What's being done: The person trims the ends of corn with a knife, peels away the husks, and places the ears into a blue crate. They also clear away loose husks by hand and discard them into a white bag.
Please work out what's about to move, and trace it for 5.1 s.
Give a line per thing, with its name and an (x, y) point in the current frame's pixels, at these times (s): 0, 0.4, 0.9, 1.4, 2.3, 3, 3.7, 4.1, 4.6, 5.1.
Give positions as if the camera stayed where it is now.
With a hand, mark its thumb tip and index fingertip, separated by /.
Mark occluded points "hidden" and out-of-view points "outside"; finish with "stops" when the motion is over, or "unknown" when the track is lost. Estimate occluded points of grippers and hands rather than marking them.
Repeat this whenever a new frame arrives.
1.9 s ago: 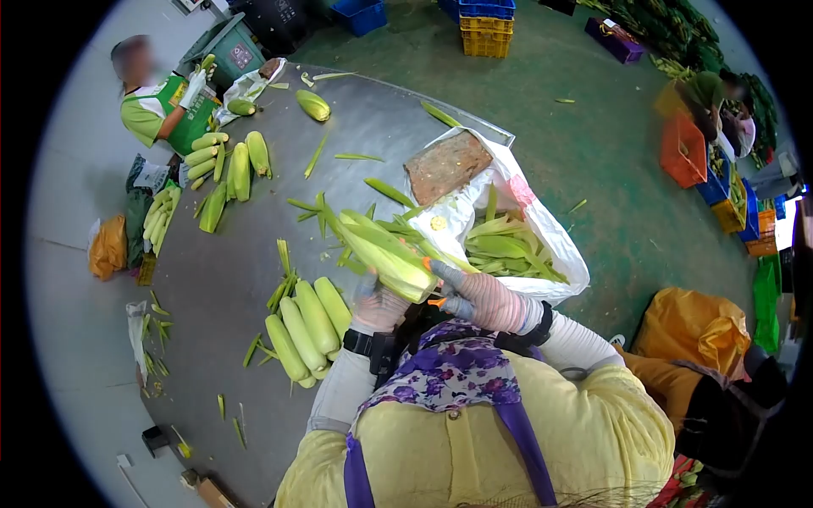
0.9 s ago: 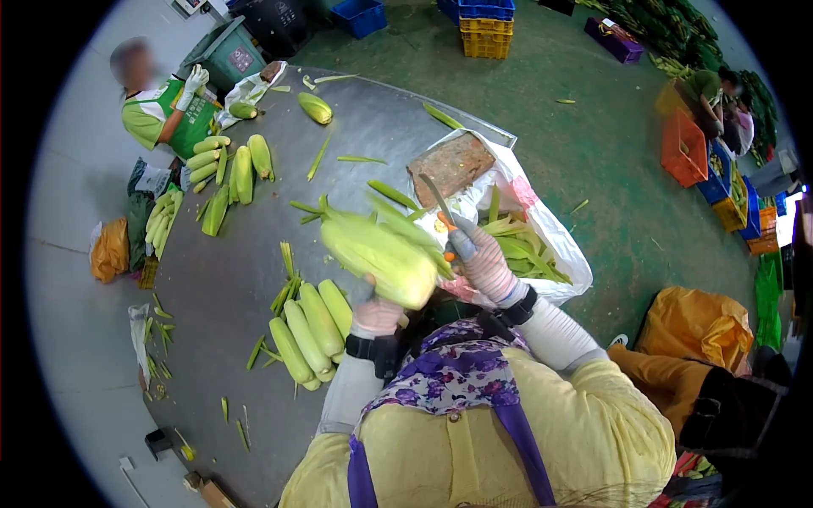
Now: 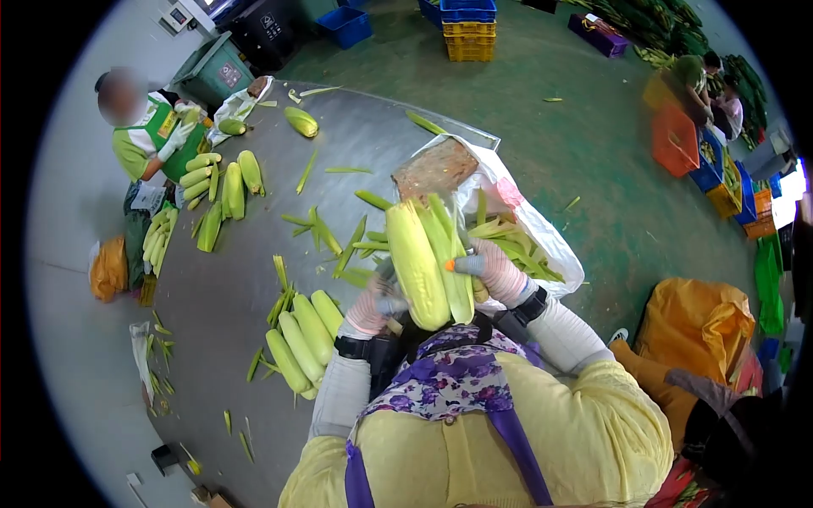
ear of corn: (417, 265) (417, 267) (432, 288) (461, 292) (491, 292) (489, 288) (488, 289) (488, 293) (466, 286) (466, 289)
small knife: (456, 221) (473, 228) (504, 241) (474, 266) (502, 272) (503, 260) (501, 264) (499, 271) (493, 268) (484, 264)
bunch of green corn husks: (451, 258) (458, 249) (482, 243) hidden hidden hidden hidden hidden hidden hidden
left hand: (413, 301)/(414, 256) (423, 284)/(421, 253) (447, 294)/(441, 267) (480, 288)/(474, 272) (512, 289)/(501, 276) (508, 288)/(496, 264) (505, 288)/(493, 271) (506, 294)/(495, 278) (486, 283)/(477, 265) (479, 288)/(475, 257)
right hand: (451, 261)/(438, 254) (464, 262)/(465, 252) (495, 255)/(505, 246) (489, 281)/(497, 272) (517, 274)/(520, 273) (521, 270)/(522, 272) (515, 269)/(516, 267) (509, 274)/(510, 270) (553, 302)/(561, 300) (512, 282)/(510, 267)

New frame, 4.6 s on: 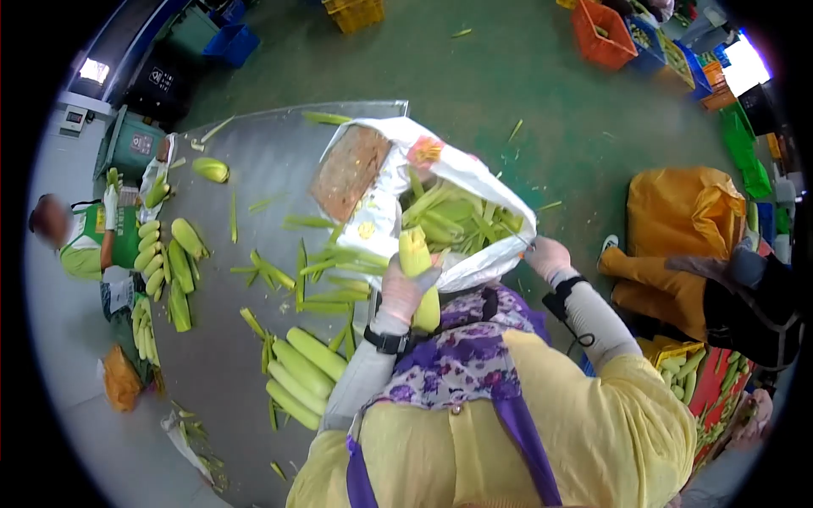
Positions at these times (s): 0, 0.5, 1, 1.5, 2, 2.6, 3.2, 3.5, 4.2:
small knife: (440, 250) (425, 257) (422, 262) (412, 261) (408, 267) (407, 270) (449, 257) (403, 268) (400, 259)
left hand: (439, 268)/(424, 251) (431, 280)/(417, 245) (443, 283)/(430, 259) (439, 291)/(431, 257) (444, 283)/(435, 261) (441, 282)/(424, 257) (434, 280)/(432, 258) (441, 282)/(415, 256) (433, 275)/(402, 238)
right hand: (523, 253)/(531, 246) (462, 265)/(456, 248) (459, 266)/(458, 253) (451, 269)/(452, 251) (451, 269)/(458, 257) (442, 277)/(446, 260) (477, 251)/(480, 240) (438, 278)/(445, 262) (435, 269)/(439, 254)

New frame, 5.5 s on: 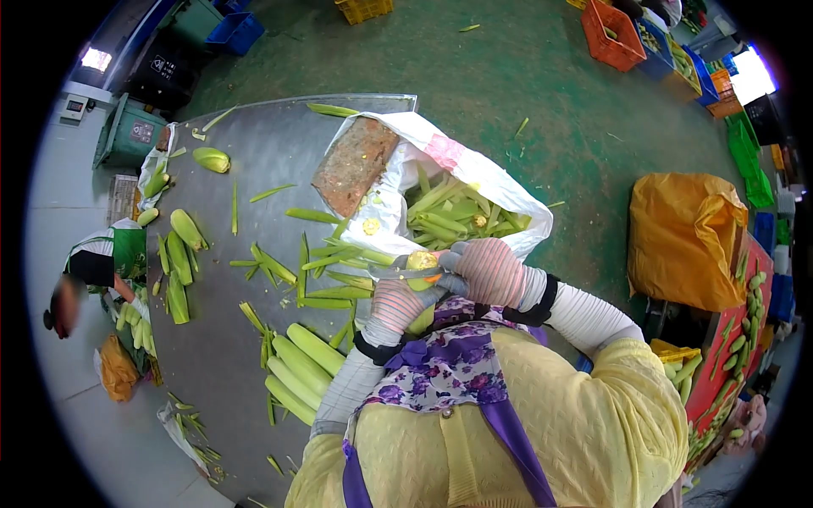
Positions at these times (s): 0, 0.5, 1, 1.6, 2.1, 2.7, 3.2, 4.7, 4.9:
ear of corn: (422, 284) (416, 288) (422, 292) (417, 302) (413, 305) (401, 305) (394, 318) hidden hidden
small knife: (409, 274) (443, 263) (406, 300) (464, 272) (415, 291) (428, 270) (420, 246) (325, 263) (342, 266)
left hand: (448, 290)/(427, 263) (441, 284)/(420, 264) (455, 301)/(431, 279) (447, 309)/(428, 282) (438, 311)/(424, 282) (426, 316)/(407, 290) (426, 329)/(403, 301) (191, 287)/(184, 292) (192, 268)/(182, 274)
right hand: (441, 282)/(450, 267) (473, 271)/(477, 260) (446, 304)/(452, 285) (491, 275)/(497, 265) (451, 289)/(457, 272) (452, 274)/(451, 258) (447, 246)/(456, 235) (337, 275)/(349, 263) (347, 275)/(363, 265)

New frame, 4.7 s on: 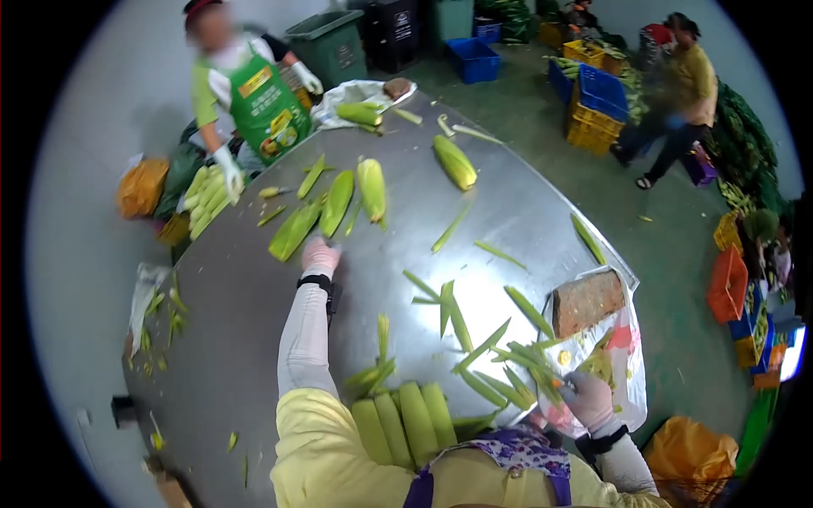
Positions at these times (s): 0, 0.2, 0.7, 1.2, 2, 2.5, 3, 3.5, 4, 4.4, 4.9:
ear of corn: (337, 202) (340, 197) (437, 328) (583, 392) (607, 404) (588, 401) (592, 441) (601, 422) stops
small knife: (549, 370) (553, 380) (531, 363) (609, 349) (591, 425) (593, 415) (637, 374) (614, 403) (642, 372) (623, 412) (625, 368)
left hand: (339, 245)/(320, 239) (342, 225)/(323, 217) (420, 322)/(411, 295) (578, 410)/(569, 369) (594, 387)/(614, 384) (583, 392)/(591, 381) (567, 439)/(594, 423) (604, 432)/(602, 404) (608, 445)/(606, 406) (611, 436)/(605, 403) (601, 449)/(606, 411)
right hand: (559, 388)/(567, 384) (562, 392)/(571, 391) (544, 382)/(549, 357) (601, 390)/(589, 381) (603, 448)/(617, 417) (605, 439)/(615, 410) (637, 380)/(642, 367) (605, 422)/(607, 402) (624, 413)/(620, 403) (614, 430)/(616, 406) (608, 413)/(606, 401)

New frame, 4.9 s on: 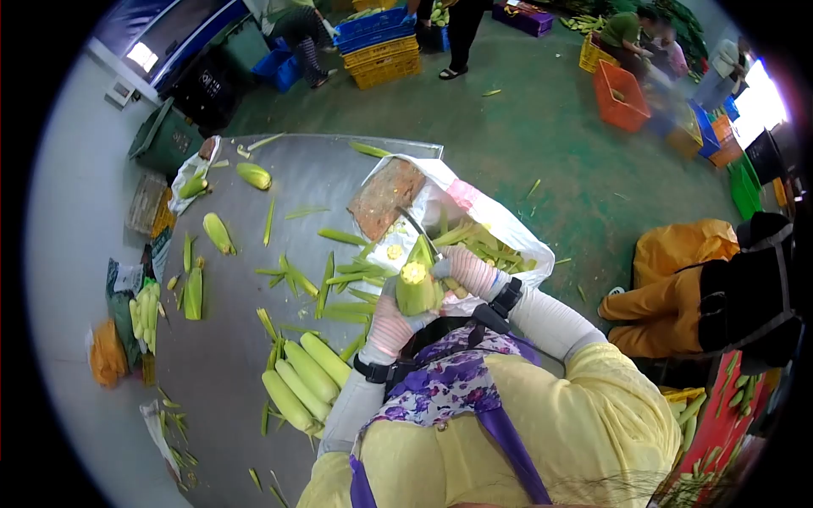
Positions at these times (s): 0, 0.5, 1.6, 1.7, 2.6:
ear of corn: (415, 282) (384, 266) (383, 267) (389, 268) (325, 281)
small knife: (415, 226) hidden (412, 245) (415, 245) (532, 184)
bunch of green corn husks: hidden (435, 235) (423, 279) (420, 278) (485, 222)
left hand: (435, 312)/(416, 274) (372, 268)/(367, 259) (409, 276)/(384, 257) (411, 277)/(390, 256) (288, 290)/(296, 280)
right hand: (430, 274)/(428, 265) (449, 238)/(447, 239) (404, 262)/(409, 251) (407, 261)/(406, 249) (513, 199)/(501, 199)

